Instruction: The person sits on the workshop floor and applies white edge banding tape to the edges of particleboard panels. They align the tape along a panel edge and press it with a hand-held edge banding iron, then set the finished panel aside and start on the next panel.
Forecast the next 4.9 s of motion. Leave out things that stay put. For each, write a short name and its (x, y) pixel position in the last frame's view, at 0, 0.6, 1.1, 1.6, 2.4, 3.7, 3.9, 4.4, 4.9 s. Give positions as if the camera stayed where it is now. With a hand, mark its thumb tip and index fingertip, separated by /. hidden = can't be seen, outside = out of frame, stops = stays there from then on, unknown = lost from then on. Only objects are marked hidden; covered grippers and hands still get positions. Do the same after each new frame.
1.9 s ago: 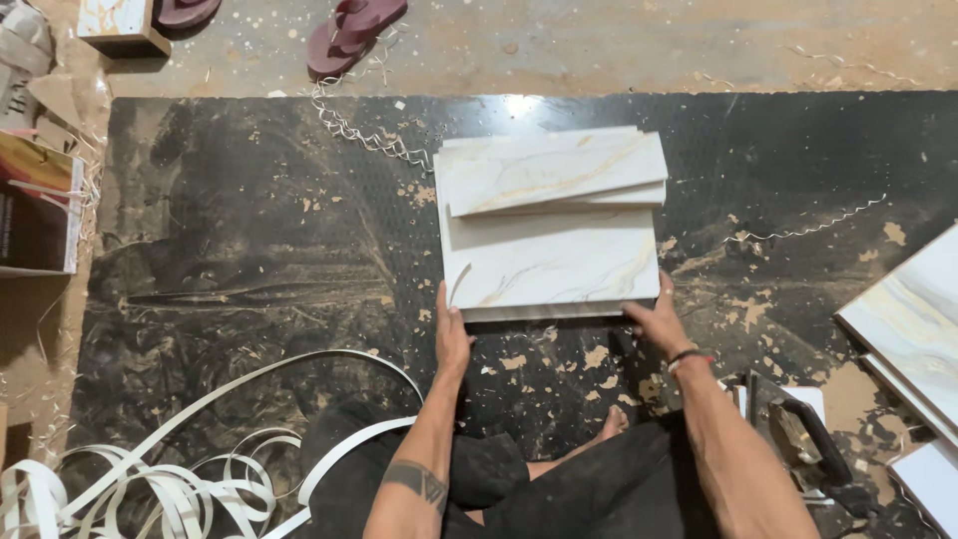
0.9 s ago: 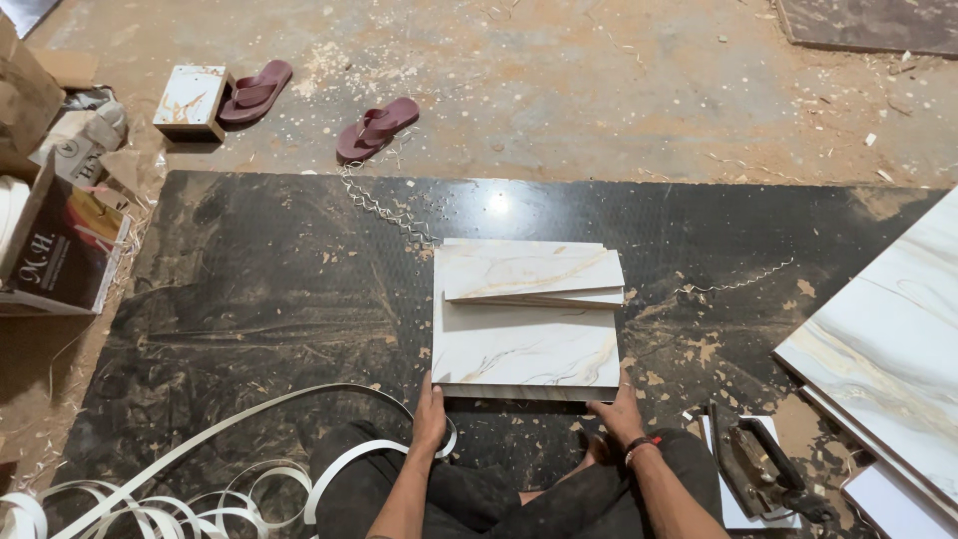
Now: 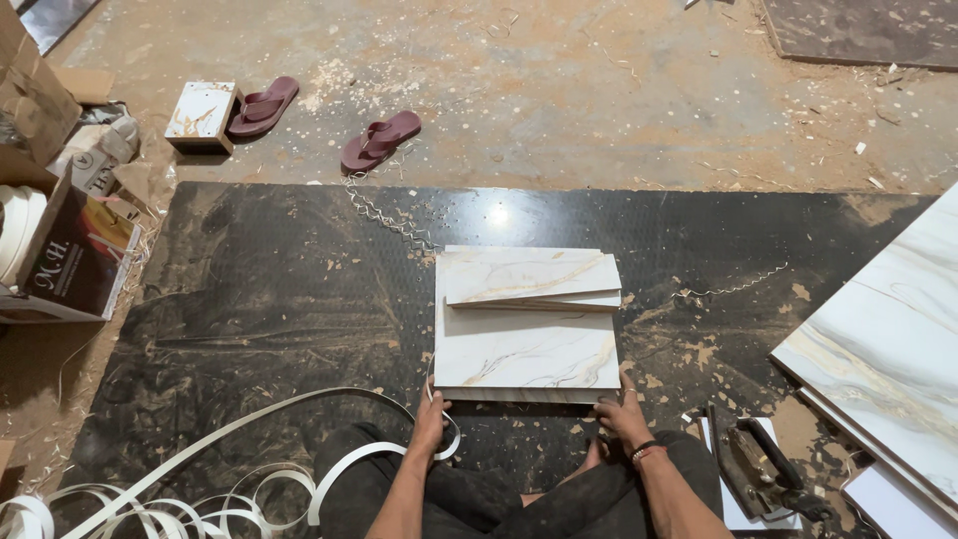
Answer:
stack of white marble-patterned panels: (527, 323) (530, 323) (526, 313) (531, 343) (525, 342) stops
narrow white marble-patterned panel: (533, 277) (534, 276) (531, 267) (536, 299) (529, 300) (530, 290) stops
white edge banding tape: (367, 449) (370, 448) (366, 437) (375, 468) (372, 462) (383, 433) (304, 427) (376, 483) (378, 485)
left hand: (441, 377)/(437, 359) (442, 383)/(437, 364) (440, 371)/(436, 356) (447, 403)/(446, 386) (446, 401)/(441, 382) (495, 460)/(487, 437) (394, 395)/(383, 384) (486, 494)/(471, 479) (497, 495)/(480, 485)
right hand: (592, 400)/(616, 361) (603, 397)/(620, 362) (613, 373)/(616, 350) (609, 402)/(618, 380) (586, 408)/(607, 376) (565, 458)/(577, 444) stops

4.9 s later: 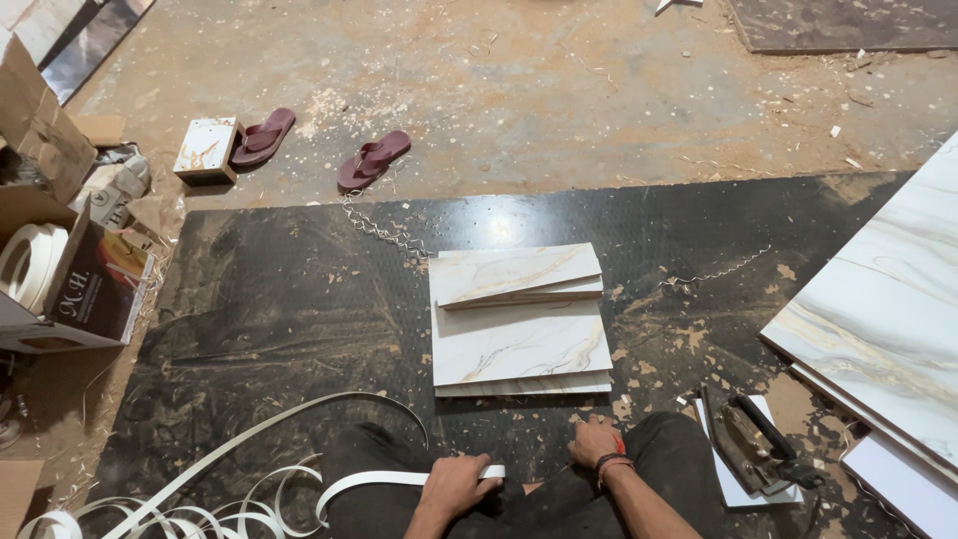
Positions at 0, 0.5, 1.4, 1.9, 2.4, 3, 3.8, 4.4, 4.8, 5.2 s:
narrow white marble-patterned panel: (518, 275) (518, 275) (518, 275) (518, 275) (518, 275) (518, 275) (520, 343) (519, 323) (515, 317) (520, 306)
white edge banding tape: (379, 476) (379, 476) (384, 476) (384, 474) (386, 474) (383, 486) stops
left hand: (499, 481)/(482, 473) (499, 478)/(492, 464) (502, 478)/(496, 466) (505, 477)/(499, 465) (505, 477)/(501, 464) (505, 485)/(500, 470) stops
right hand: (566, 443)/(577, 429) (570, 443)/(582, 428) (573, 447)/(589, 433) (571, 444)/(584, 430) (572, 443)/(583, 430) (535, 343)/(536, 318) (545, 365)/(526, 321) (542, 354)/(539, 316) (534, 353)/(536, 313) (532, 365)/(540, 335)

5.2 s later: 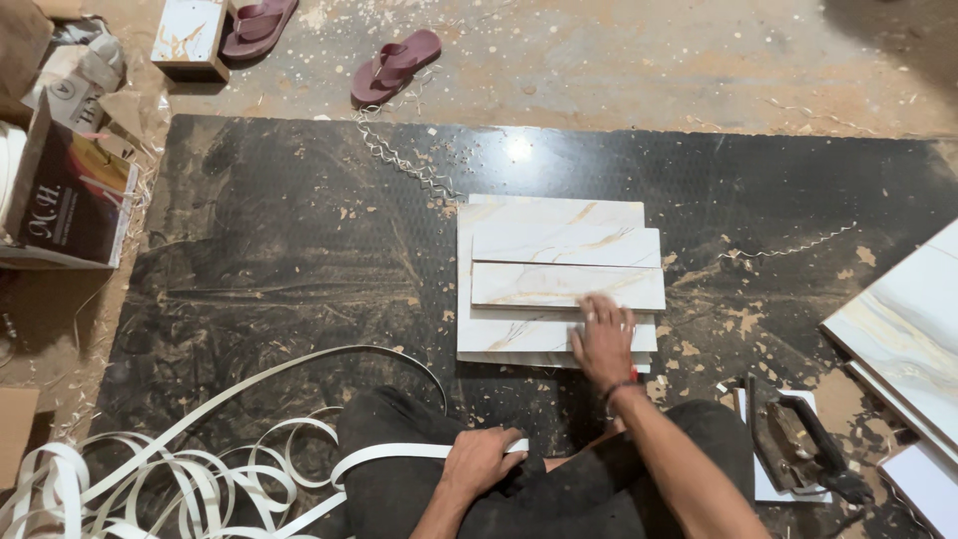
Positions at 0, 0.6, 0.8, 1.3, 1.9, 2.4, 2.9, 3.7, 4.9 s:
white edge banding tape: (397, 449) (398, 443) (399, 442) (397, 451) (397, 453) (401, 441) (403, 438) (404, 437) (413, 431)
left hand: (524, 455)/(518, 441) (523, 451)/(516, 436) (523, 449)/(511, 435) (522, 448)/(509, 431) (523, 450)/(506, 443) (527, 442)/(511, 434) (531, 443)/(515, 435) (532, 441)/(518, 433) (542, 440)/(526, 431)
right hand: (568, 331)/(580, 299) (601, 414)/(614, 400) (592, 414)/(606, 395) (576, 320)/(562, 322) (568, 321)/(563, 320) (595, 408)/(605, 393) (599, 407)/(606, 391) (599, 409)/(606, 391) (755, 250)/(723, 248)

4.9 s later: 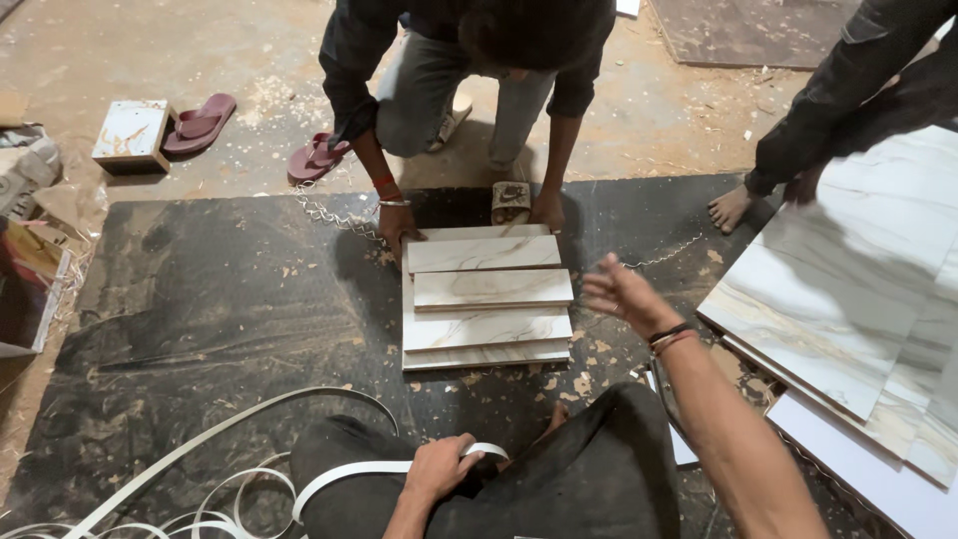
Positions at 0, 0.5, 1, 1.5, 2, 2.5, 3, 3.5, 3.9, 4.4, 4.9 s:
right hand: (610, 253)/(597, 262) (728, 223)/(708, 232) (802, 234)/(773, 241) (885, 230)/(848, 235) (779, 233)/(754, 236) (629, 302)/(620, 306) (558, 346)/(555, 351) (548, 341)/(548, 353) (547, 349)/(545, 353) (583, 315)/(580, 326) (544, 246)/(535, 263)

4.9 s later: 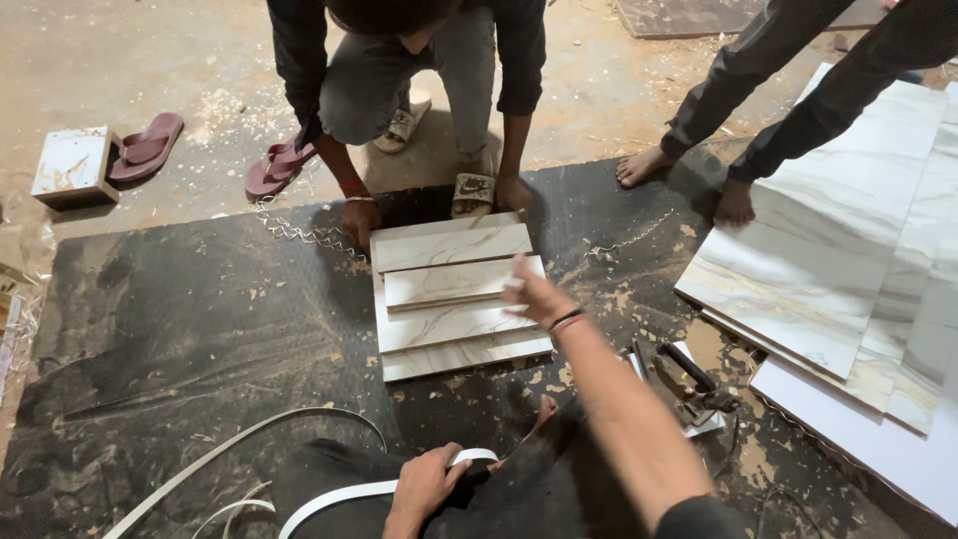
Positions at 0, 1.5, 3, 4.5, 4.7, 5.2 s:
left hand: (469, 460)/(457, 456) (469, 465)/(461, 458) (468, 467)/(459, 461) (469, 467)/(460, 463) (469, 467)/(461, 462) (456, 442)/(439, 436)
right hand: (510, 245)/(503, 261) (525, 423)/(535, 405) (508, 385)/(523, 375) (517, 414)/(523, 382) (516, 412)/(523, 382) (514, 405)/(521, 391)

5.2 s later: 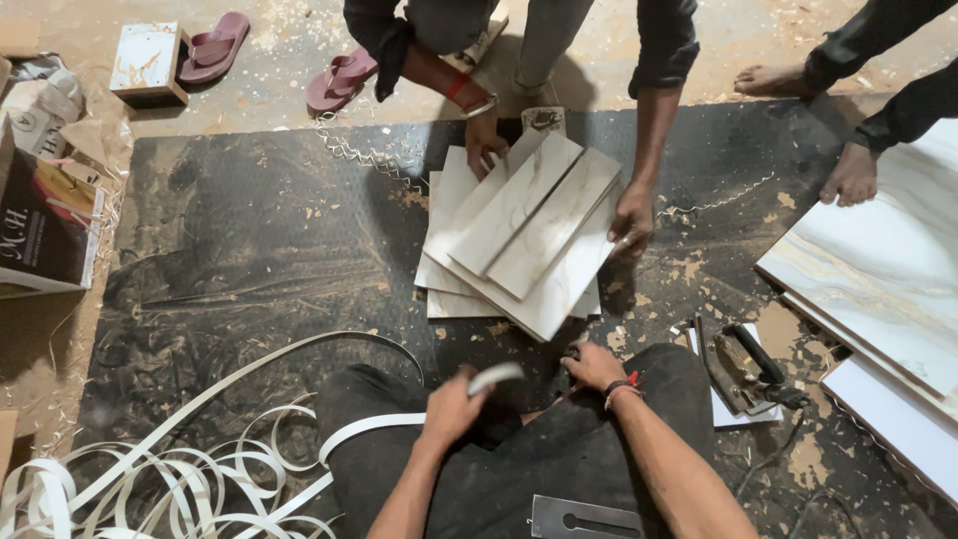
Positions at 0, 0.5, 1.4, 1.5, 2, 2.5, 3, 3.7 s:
white edge banding tape: (380, 421) (352, 444) (353, 430) (342, 436) (355, 411) (356, 414) (368, 407) (378, 410)
left hand: (494, 385)/(477, 376) (399, 295)/(410, 293) (413, 285)/(402, 268) (415, 268)/(405, 252) (425, 298)/(423, 287) (421, 290)/(421, 276) (451, 363)/(451, 350) (492, 392)/(492, 383)
right hand: (557, 358)/(566, 345) (562, 325)/(601, 292) (582, 325)/(606, 294) (581, 326)/(611, 296) (579, 330)/(607, 309) (569, 329)/(597, 318) (568, 321)/(592, 303) (558, 370)/(566, 357)

